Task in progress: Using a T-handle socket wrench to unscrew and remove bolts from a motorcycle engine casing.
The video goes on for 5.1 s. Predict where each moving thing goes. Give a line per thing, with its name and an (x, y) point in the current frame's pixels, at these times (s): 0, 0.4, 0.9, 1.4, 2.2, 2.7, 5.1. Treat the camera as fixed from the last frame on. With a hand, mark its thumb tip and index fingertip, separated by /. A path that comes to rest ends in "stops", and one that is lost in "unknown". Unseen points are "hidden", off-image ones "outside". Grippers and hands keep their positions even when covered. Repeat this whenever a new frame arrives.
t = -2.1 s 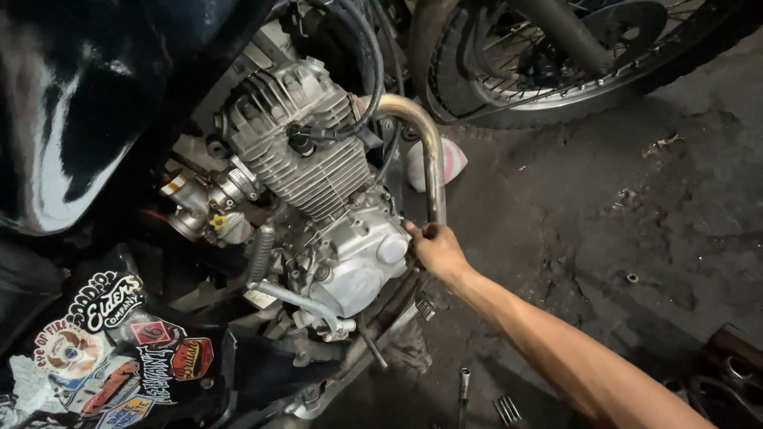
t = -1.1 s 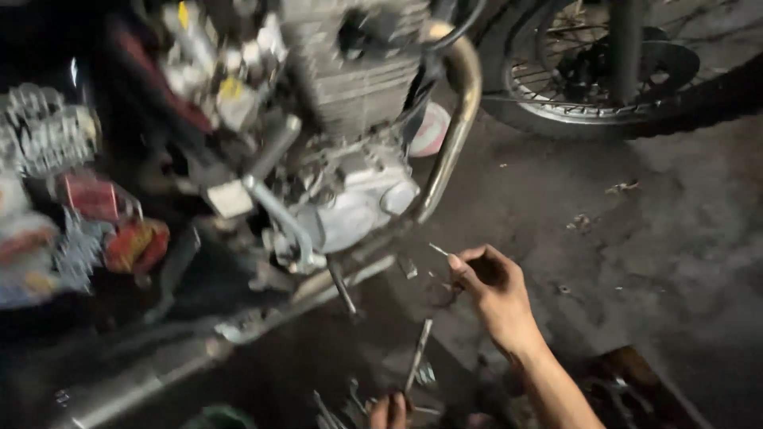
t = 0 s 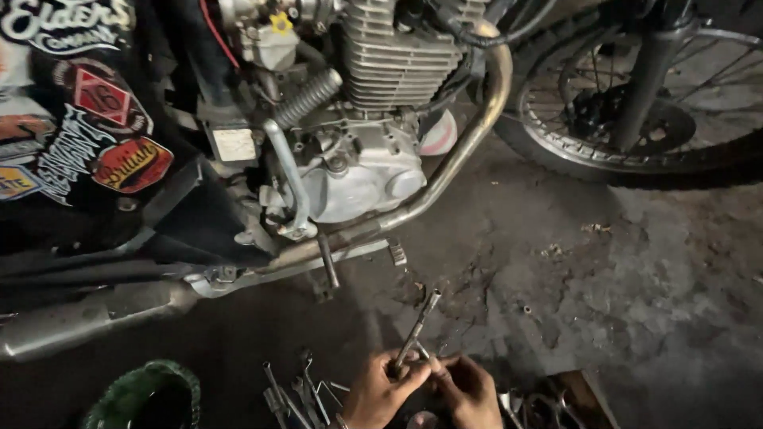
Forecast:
T-handle socket wrench: (411, 340) (377, 333) (361, 347) (350, 349) (344, 353) (345, 354) (342, 387)
small steel bolt: (424, 353) (443, 347) (420, 355) (402, 362) (404, 360) hidden hidden
left hand: (429, 365)/(420, 377) (388, 355)/(388, 354) (373, 370)/(374, 368) (363, 371)/(365, 369) (354, 374)/(358, 373) (354, 378)/(357, 377) (359, 417)/(365, 413)
right hand: (429, 366)/(433, 377) (432, 370)/(436, 371) (411, 370)/(415, 358) (408, 389)/(416, 377) (396, 425)/(401, 380) (388, 383)/(389, 379) (400, 365)/(396, 361)

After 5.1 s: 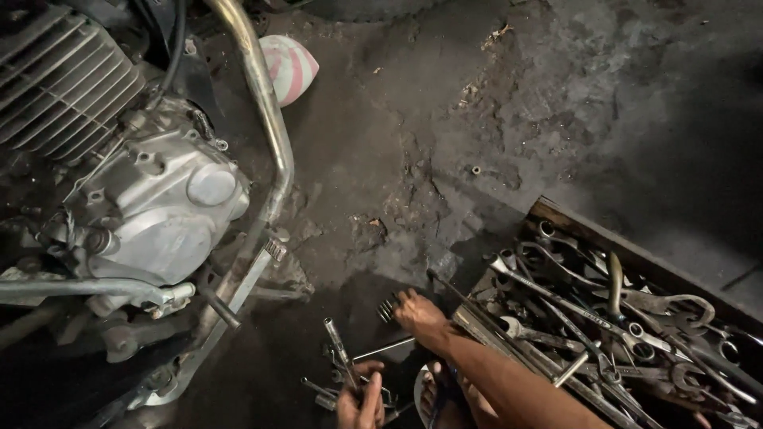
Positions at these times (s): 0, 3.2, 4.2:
T-handle socket wrench: (347, 363) (235, 415) (191, 403)
left hand: (377, 375)/(382, 366) (204, 421)/(240, 414) (148, 376)/(184, 372)
right hand: (409, 291)/(401, 293) outside outside

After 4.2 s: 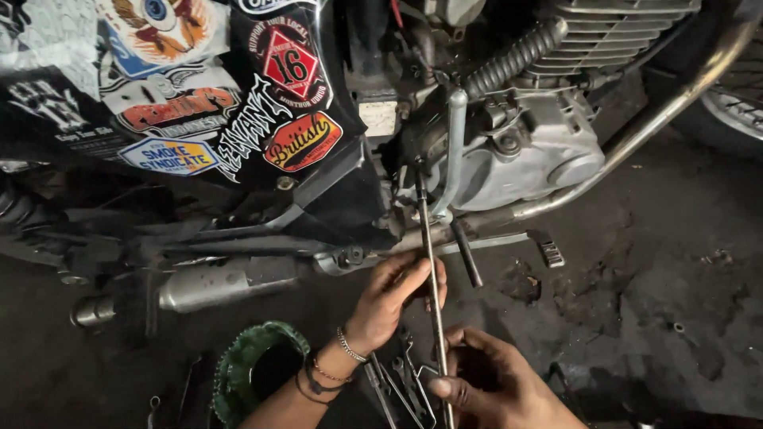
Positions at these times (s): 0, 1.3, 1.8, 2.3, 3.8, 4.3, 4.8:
T-handle socket wrench: (435, 310) (457, 301) (461, 316) (462, 315) (452, 303) (452, 312) (449, 306)
left hand: (430, 262)/(444, 281) (458, 288)/(464, 296) (458, 272)/(462, 281) (458, 270)/(464, 280) (447, 284)/(460, 288) (447, 287)/(458, 291) (455, 280)/(459, 280)
right hand: (431, 377)/(435, 369) (517, 356)/(451, 342) unknown

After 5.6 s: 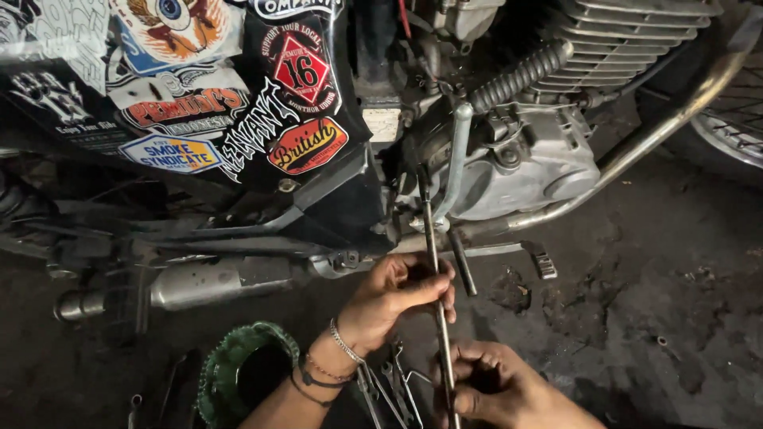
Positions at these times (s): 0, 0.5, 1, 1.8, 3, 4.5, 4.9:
T-handle socket wrench: (440, 307) (454, 313) (459, 312) (448, 329) (452, 344) (451, 326) (438, 327)
left hand: (449, 285)/(454, 282) (458, 287)/(466, 290) (455, 285)/(466, 291) (447, 316)/(432, 326) (458, 307)/(437, 324) (450, 260)/(429, 274) (445, 256)/(446, 250)
right hand: (457, 393)/(441, 371) (477, 391)/(463, 390) (475, 381)/(465, 386) (445, 374)/(433, 345) (446, 393)/(439, 381) (444, 348)/(443, 353) (429, 345)/(428, 345)

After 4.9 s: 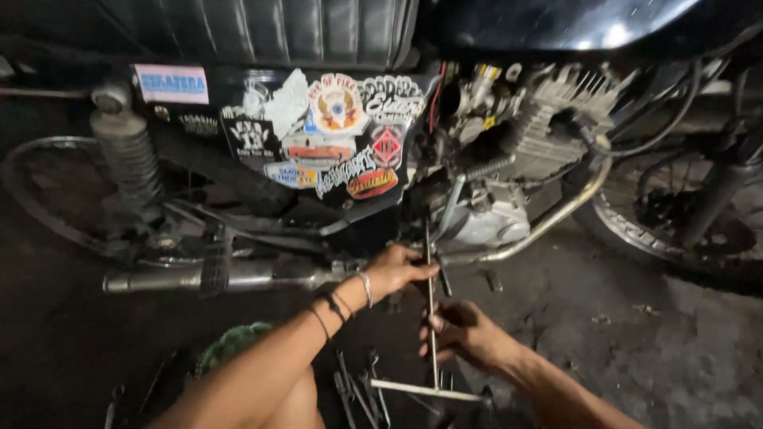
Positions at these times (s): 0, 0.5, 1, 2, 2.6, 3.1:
left hand: (439, 268)/(437, 266) (432, 273)/(425, 250) (435, 272)/(422, 252) (446, 275)/(420, 241) (444, 279)/(423, 244) (438, 275)/(427, 254)

